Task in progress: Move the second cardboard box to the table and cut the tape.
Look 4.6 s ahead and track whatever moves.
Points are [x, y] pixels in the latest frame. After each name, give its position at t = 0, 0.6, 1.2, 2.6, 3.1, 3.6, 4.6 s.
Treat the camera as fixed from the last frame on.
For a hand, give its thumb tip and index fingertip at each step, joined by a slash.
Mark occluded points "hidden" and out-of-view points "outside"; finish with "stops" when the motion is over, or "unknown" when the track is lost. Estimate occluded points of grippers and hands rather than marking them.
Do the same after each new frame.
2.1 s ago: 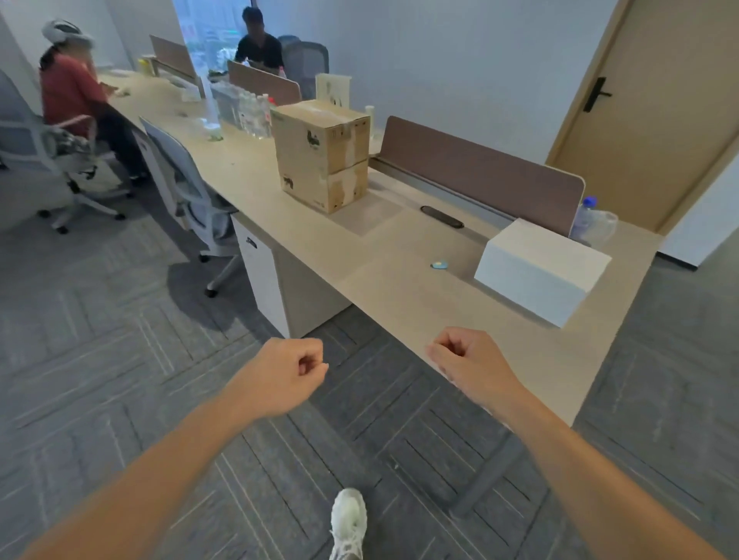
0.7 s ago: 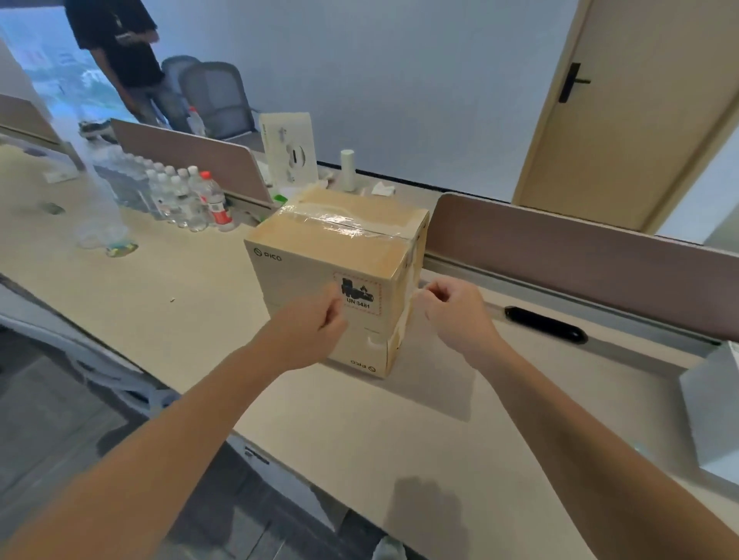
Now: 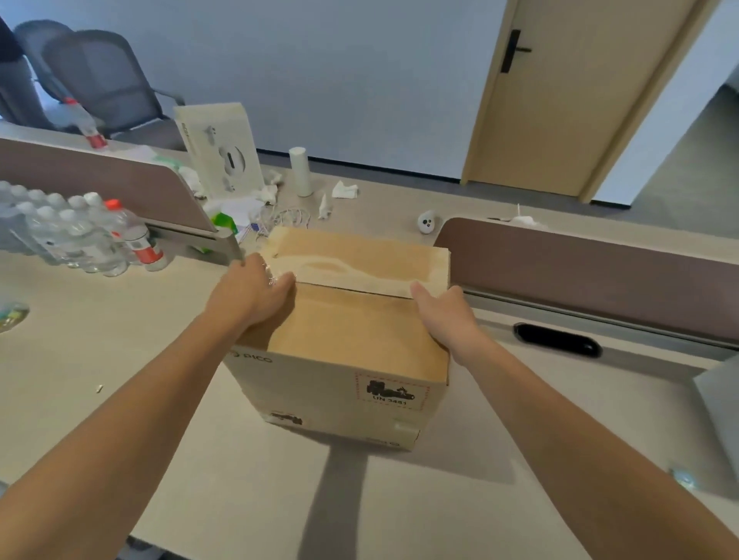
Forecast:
taped brown cardboard box: [349, 318] [353, 320] [594, 398] [563, 447] [575, 449] [603, 441] [603, 441]
small blue box cutter: [682, 477] hidden hidden hidden [681, 479] [724, 461] outside
left hand: [291, 272]/[260, 271] [287, 263]/[266, 279] [548, 321]/[521, 328] [489, 412]/[497, 407] [487, 376]/[491, 398] [541, 373]/[513, 350] outside/[656, 391]
right hand: [416, 279]/[445, 290] [439, 291]/[446, 301] [720, 406]/[709, 413] [694, 463]/[692, 472] [682, 490]/[677, 478] [726, 454]/[721, 452] outside/[733, 462]

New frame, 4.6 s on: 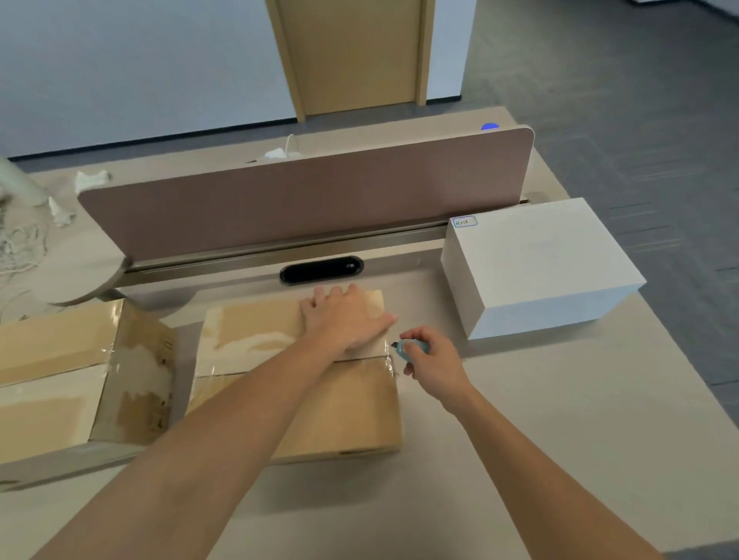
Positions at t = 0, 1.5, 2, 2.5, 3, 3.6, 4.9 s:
left hand: [398, 316]/[354, 298] [393, 315]/[361, 310] [391, 316]/[361, 310] [390, 314]/[359, 307] [388, 315]/[358, 307] [389, 314]/[358, 306] [391, 315]/[362, 311]
right hand: [410, 344]/[404, 341] [407, 325]/[401, 335] [409, 329]/[401, 338] [413, 338]/[402, 343] [412, 340]/[402, 342] [408, 342]/[400, 352] [409, 331]/[401, 339]

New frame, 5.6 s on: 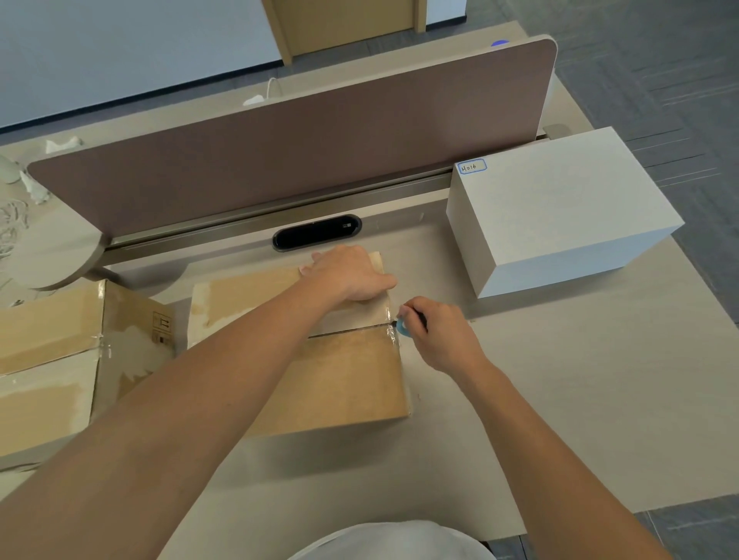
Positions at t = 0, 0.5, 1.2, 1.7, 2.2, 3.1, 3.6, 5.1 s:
small blue box cutter: [403, 326] [424, 332] [425, 349] [423, 346] [414, 336] [403, 282] [368, 293] [386, 295]
left hand: [395, 280]/[359, 280] [391, 281]/[355, 254] [415, 374]/[346, 313] [408, 367]/[341, 313] [410, 372]/[348, 316] [288, 345]/[231, 335] [237, 351]/[189, 353] [245, 347]/[204, 338]
right hand: [407, 306]/[407, 320] [423, 316]/[418, 323] [423, 355]/[416, 348] [422, 360]/[418, 351] [413, 353]/[408, 345] [389, 274]/[392, 278] [353, 283]/[357, 285] [383, 277]/[382, 290]

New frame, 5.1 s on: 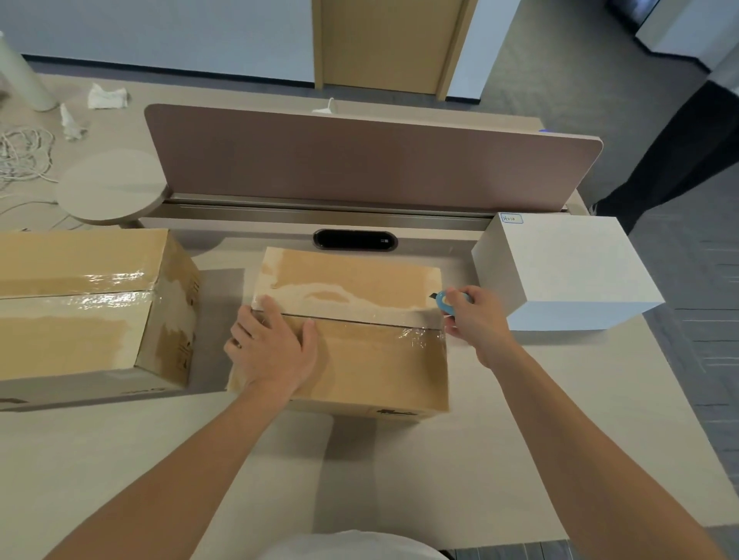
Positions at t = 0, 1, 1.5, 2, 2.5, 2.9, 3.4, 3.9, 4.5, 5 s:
taped brown cardboard box: [346, 326] [386, 367] [356, 372] [393, 399] [392, 396] [394, 393] stops
small blue box cutter: [449, 301] [467, 308] [472, 364] [488, 301] [460, 297] [457, 299] [463, 295] [459, 291] [456, 299] [474, 309]
left hand: [306, 321]/[265, 305] [359, 301]/[333, 266] [374, 306]/[351, 266] [430, 297]/[424, 287] [424, 290]/[426, 291] [423, 289]/[425, 292] [427, 288]/[427, 291] [427, 281]/[428, 289] [433, 281]/[431, 288] [438, 284]/[437, 290]
right hand: [450, 285]/[447, 296] [470, 297]/[463, 302] [478, 354]/[467, 360] [493, 285]/[485, 297] [459, 283]/[454, 291] [455, 284]/[449, 293] [458, 281]/[454, 292] [453, 277]/[449, 287] [446, 287]/[446, 296] [462, 300]/[466, 309]

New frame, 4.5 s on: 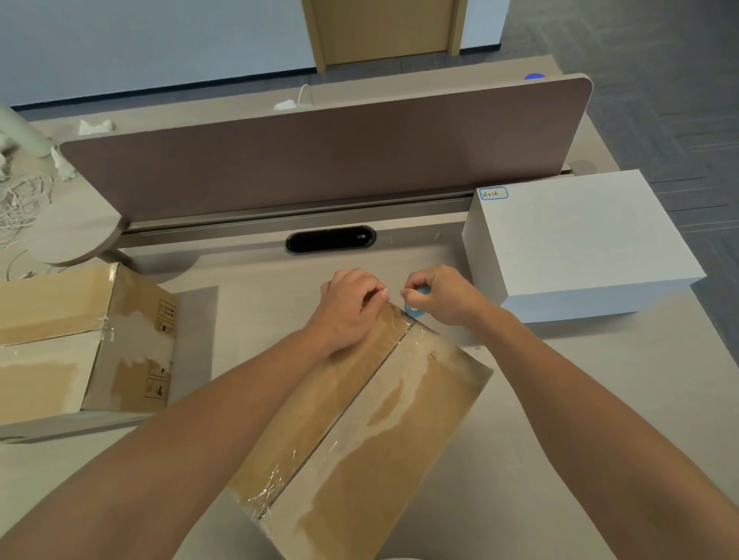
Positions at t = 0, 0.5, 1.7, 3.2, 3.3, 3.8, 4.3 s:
taped brown cardboard box: [356, 416] [358, 417] [321, 409] [312, 396] [314, 397] [314, 397] [316, 390]
small blue box cutter: [416, 304] [436, 315] [391, 308] [303, 280] [303, 283] [307, 309] [311, 350]
left hand: [383, 287]/[386, 295] [390, 290]/[391, 296] [353, 283]/[344, 286] [281, 276]/[285, 288] stops
right hand: [404, 291]/[404, 302] [422, 304]/[424, 316] [385, 306]/[390, 291] [297, 279]/[305, 275] [298, 283]/[306, 279] [300, 309]/[310, 309] [307, 352]/[318, 350]

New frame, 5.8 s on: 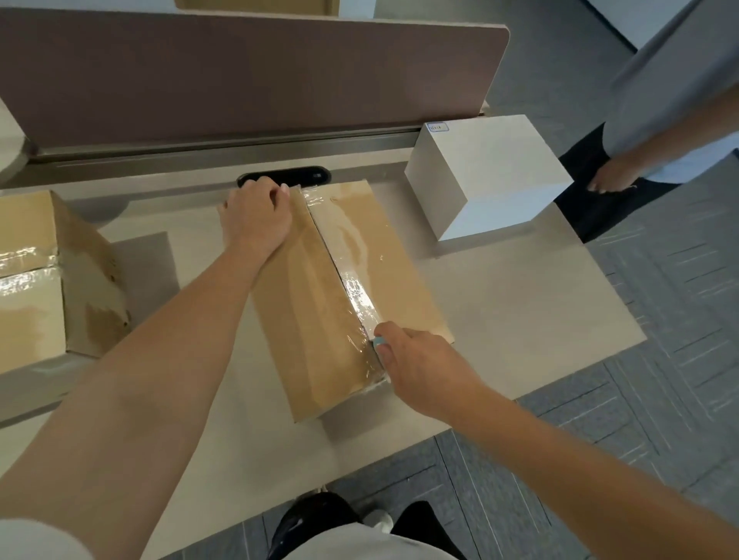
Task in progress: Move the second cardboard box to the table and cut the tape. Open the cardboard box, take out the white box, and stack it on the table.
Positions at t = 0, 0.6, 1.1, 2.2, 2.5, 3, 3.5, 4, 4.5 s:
taped brown cardboard box: [344, 292] [346, 296] [343, 296] [335, 296] [329, 298] [331, 300] [331, 297] [310, 296] [303, 288]
small blue box cutter: [380, 343] [389, 366] [401, 378] [435, 234] [424, 238] [408, 244] stops
left hand: [279, 185]/[277, 197] [281, 188]/[277, 201] [284, 190]/[278, 206] [306, 201]/[288, 196] [324, 205]/[299, 191] [319, 207]/[286, 187] [319, 213]/[284, 195] [253, 235]/[199, 243] [240, 245]/[213, 249]
right hand: [386, 347]/[380, 340] [390, 364]/[389, 361] [402, 375]/[398, 375] [432, 233]/[434, 237] [418, 240]/[424, 244] [407, 240]/[411, 246] [385, 240]/[398, 231] [325, 256]/[333, 211] [360, 260]/[405, 228]

